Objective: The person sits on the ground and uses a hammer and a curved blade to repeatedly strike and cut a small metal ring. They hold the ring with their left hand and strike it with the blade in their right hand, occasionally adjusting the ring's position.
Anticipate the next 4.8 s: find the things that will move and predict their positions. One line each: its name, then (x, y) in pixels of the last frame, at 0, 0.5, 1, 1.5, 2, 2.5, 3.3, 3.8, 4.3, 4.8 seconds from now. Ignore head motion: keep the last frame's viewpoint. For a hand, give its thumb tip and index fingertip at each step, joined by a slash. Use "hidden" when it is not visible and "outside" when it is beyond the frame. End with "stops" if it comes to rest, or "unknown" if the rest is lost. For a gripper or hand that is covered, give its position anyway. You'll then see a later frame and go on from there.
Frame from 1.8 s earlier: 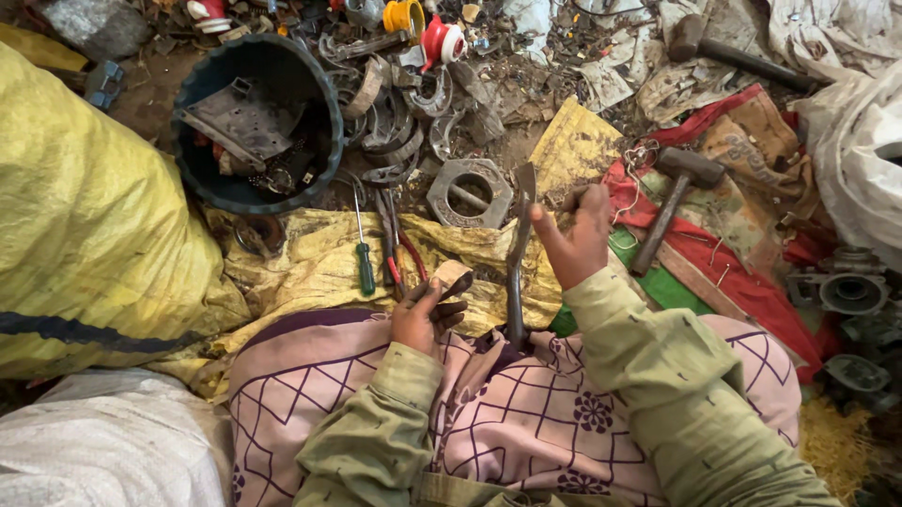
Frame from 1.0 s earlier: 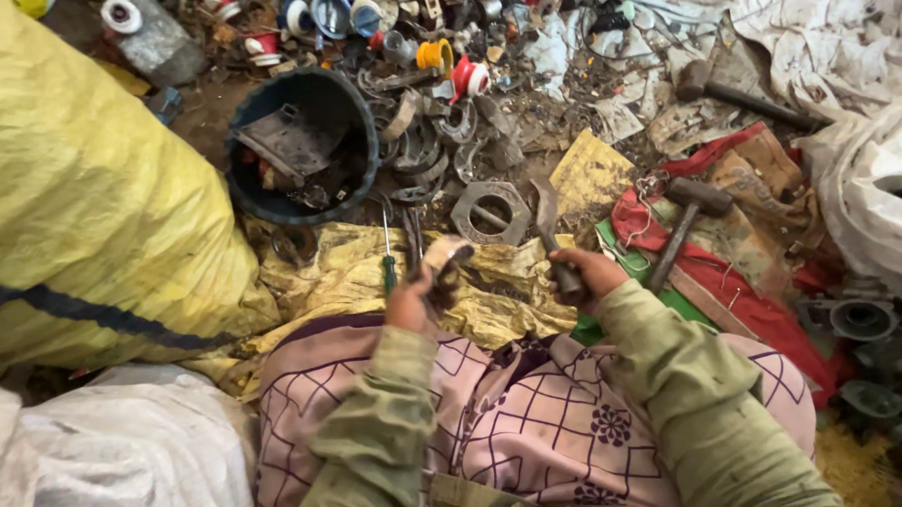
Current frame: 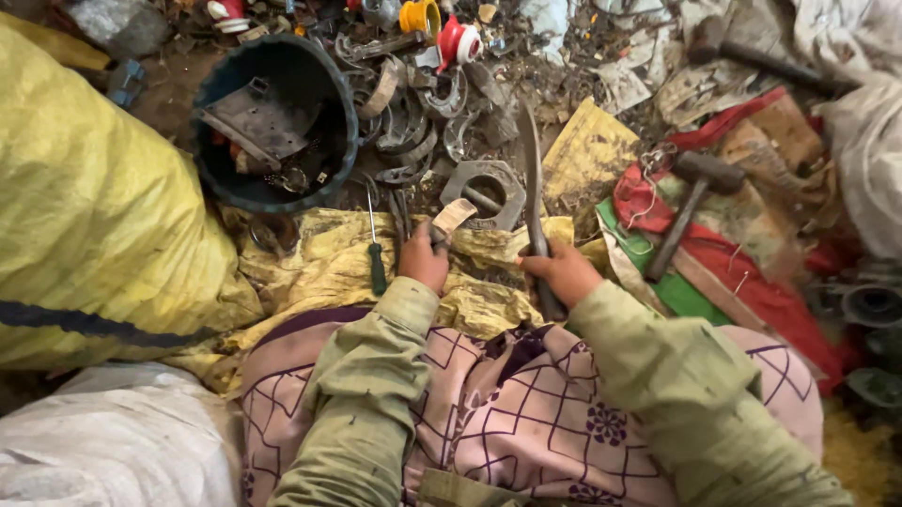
long curved steel blade: (534, 208) (470, 216) (494, 183) (510, 125) (598, 123) (517, 165) (659, 111) outside outside (612, 95)
curved metal half-ring with tan lining: (451, 218) (462, 213) (461, 217) (440, 216) (496, 200) (497, 204) (509, 199) stops
left hand: (446, 239)/(433, 217) (446, 242)/(439, 228) (440, 239)/(433, 232) (438, 244)/(417, 232) (472, 221)/(469, 199) (482, 228)/(472, 212) (483, 219)/(484, 195) (489, 220)/(488, 196) (490, 217)/(490, 190) (486, 214)/(490, 188)
right hand: (519, 258)/(524, 259) (504, 271)/(533, 280) (515, 258)/(537, 283) (533, 228)/(546, 260) (585, 208)/(585, 244) (543, 242)/(557, 270) (616, 196)/(599, 224) (887, 105)/(776, 137) (766, 123)/(723, 149) (614, 232)/(605, 233)

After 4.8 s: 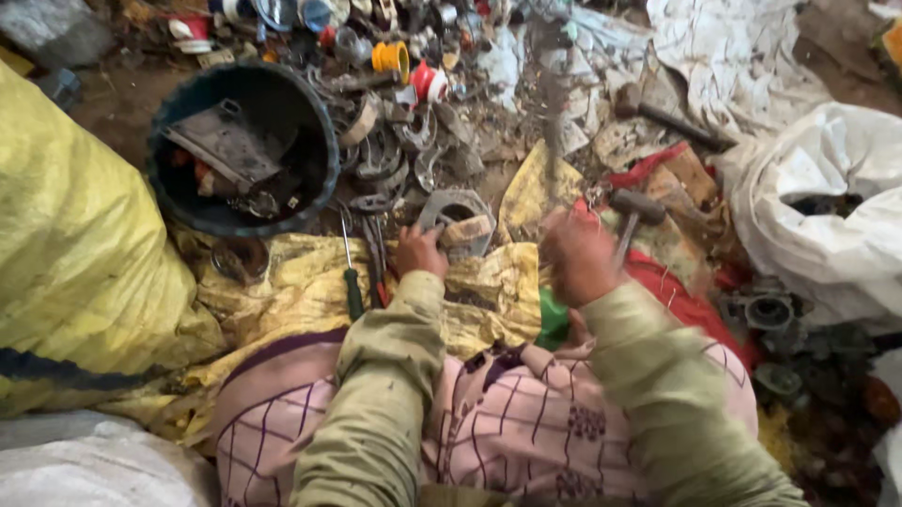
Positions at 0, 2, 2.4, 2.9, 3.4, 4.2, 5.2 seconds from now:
long curved steel blade: (552, 141) (653, 112) (482, 200) (832, 119) (783, 99) (845, 118) hidden
right hand: (558, 259)/(551, 260) (626, 219)/(615, 214) (507, 276)/(521, 303) (742, 190)/(702, 190) (759, 166)/(709, 181) (805, 183)/(741, 147) (546, 259)/(540, 243)

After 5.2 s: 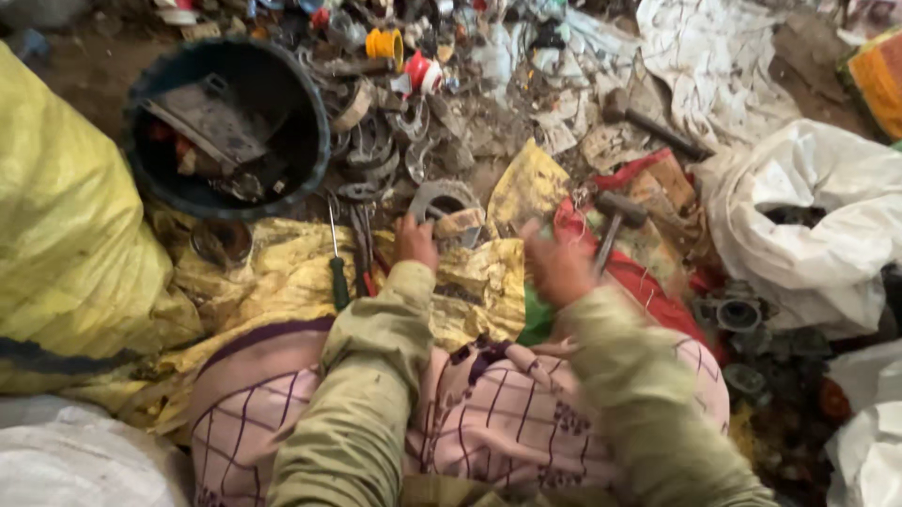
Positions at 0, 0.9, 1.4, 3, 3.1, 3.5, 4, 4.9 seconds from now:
long curved steel blade: hidden (720, 92) hidden (593, 154) (746, 90) (501, 223) (754, 160) (494, 202)
right hand: (531, 256)/(526, 241) (698, 145)/(640, 166) (530, 232)/(531, 249) (586, 232)/(579, 225) (695, 181)/(667, 203) (509, 272)/(507, 286) (618, 226)/(605, 224) (497, 265)/(500, 284)

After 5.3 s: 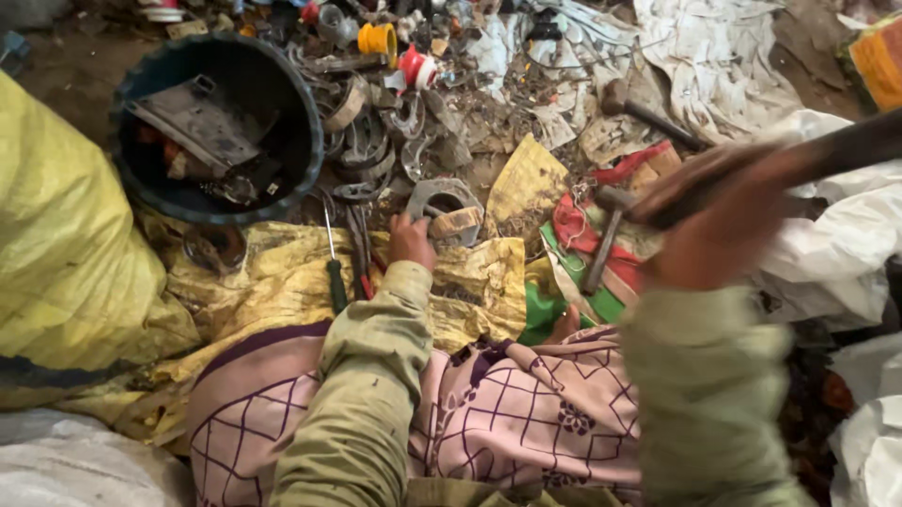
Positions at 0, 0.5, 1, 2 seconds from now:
long curved steel blade: (846, 149) (693, 85) (507, 210) (504, 217)
curved metal half-ring with tan lining: (454, 221) (452, 218) (447, 220) (438, 207)
left hand: (424, 231)/(430, 212) (426, 233)/(428, 210) (425, 236)/(422, 214) (413, 229)/(406, 201)
right hand: (672, 220)/(662, 202) (671, 166)/(644, 190) (507, 255)/(508, 277) (487, 253)/(488, 276)

